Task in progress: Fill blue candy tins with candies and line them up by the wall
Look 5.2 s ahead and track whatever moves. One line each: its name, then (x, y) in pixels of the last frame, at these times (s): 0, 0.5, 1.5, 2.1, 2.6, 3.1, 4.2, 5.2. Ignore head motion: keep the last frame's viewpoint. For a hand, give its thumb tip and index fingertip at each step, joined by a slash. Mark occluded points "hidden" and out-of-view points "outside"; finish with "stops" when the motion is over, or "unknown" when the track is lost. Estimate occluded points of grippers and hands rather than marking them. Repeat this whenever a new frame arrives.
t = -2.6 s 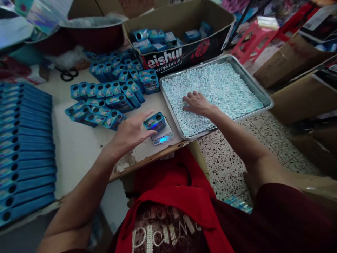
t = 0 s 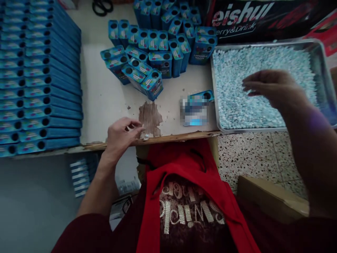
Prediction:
left hand: (143, 126)/(141, 125) (150, 128)/(149, 129) (162, 100)/(165, 98) (148, 104)/(151, 103) (152, 104)/(154, 104) (157, 102)/(159, 101) (192, 93)/(199, 91) (167, 101)/(175, 93)
right hand: (238, 85)/(239, 85) (230, 112)/(228, 105) (218, 97)/(222, 90) (208, 99)/(203, 92) (204, 96)/(200, 92) (218, 71)/(219, 68) (206, 89)/(211, 88) (222, 85)/(231, 86)

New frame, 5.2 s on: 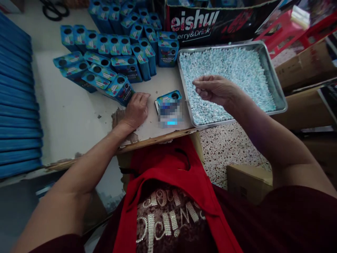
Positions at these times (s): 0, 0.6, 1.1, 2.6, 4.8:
right hand: (189, 84)/(196, 85) (172, 97)/(174, 93) (175, 83)/(178, 76) (174, 96)/(172, 89) unknown

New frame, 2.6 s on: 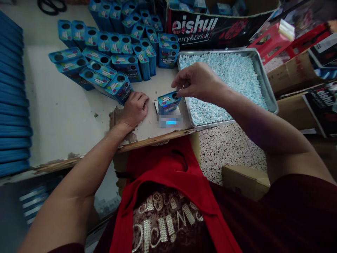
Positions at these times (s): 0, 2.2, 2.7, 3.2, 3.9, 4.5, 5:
blue candy tin: (119, 87) (119, 87) (119, 87) (119, 87) (154, 93) (172, 105) (172, 105)

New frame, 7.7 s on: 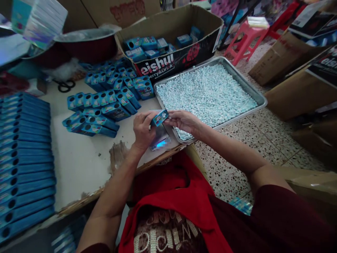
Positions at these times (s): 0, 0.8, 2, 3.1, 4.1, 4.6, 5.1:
blue candy tin: (160, 119) (52, 196) (48, 207) stops
blue candy tin: (98, 130) (98, 130) (105, 129) (151, 126) stops
left hand: (155, 120)/(157, 113) (50, 202)/(44, 193) (49, 210)/(32, 201) (123, 168)/(124, 160) (135, 154)/(136, 148) (133, 150)/(134, 144) (130, 153)/(131, 148)
right hand: (168, 115)/(167, 111) (165, 108)/(170, 103) (109, 125)/(106, 126) (162, 103)/(170, 101) (186, 101)/(191, 99) (153, 117)/(157, 112) (151, 124)/(151, 120)

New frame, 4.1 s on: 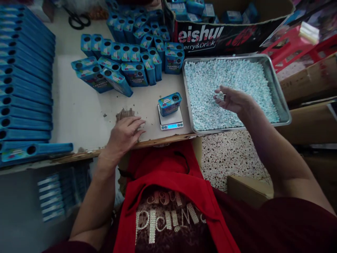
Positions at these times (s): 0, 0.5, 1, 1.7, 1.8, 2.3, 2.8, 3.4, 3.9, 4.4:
blue candy tin: (170, 104) (170, 104) (170, 104) (170, 104) (170, 104) (170, 104) (173, 100) (179, 99) (173, 99) (98, 99)
left hand: (142, 128)/(144, 122) (141, 123)/(142, 117) (136, 125)/(138, 120) (144, 111)/(143, 108) (144, 111)/(142, 108) (143, 113)/(141, 109) (178, 104)/(173, 95) (175, 102)/(176, 95) (177, 104)/(172, 93) (109, 101)/(102, 87)
right hand: (213, 91)/(219, 90) (178, 95)/(183, 91) (172, 101)/(172, 97) (210, 99)/(211, 92) (207, 98)/(207, 94) (178, 82)/(184, 81) (198, 85)/(198, 89) (186, 103)/(187, 98) (180, 92)/(173, 93) (181, 87)/(176, 84)

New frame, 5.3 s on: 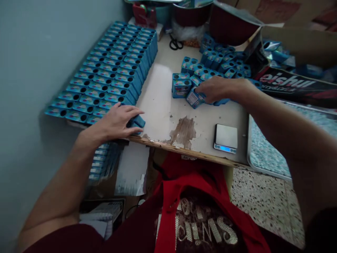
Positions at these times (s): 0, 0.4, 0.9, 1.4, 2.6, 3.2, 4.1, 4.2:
blue candy tin: (195, 98) (200, 105) (229, 129) (229, 131) (230, 132) (230, 132) (138, 108) (136, 110)
left hand: (140, 126)/(141, 115) (140, 125)/(139, 117) (195, 135)/(192, 116) (225, 139)/(228, 123) (220, 137)/(215, 116) (226, 137)/(218, 119) (141, 112)/(142, 103) (139, 113)/(141, 107)
right hand: (198, 97)/(199, 96) (201, 108)/(206, 104) (227, 124)/(237, 126) (259, 135)/(259, 133) (257, 130)/(265, 132) (238, 122)/(252, 124) (200, 90)/(200, 93) (190, 87)/(189, 84)

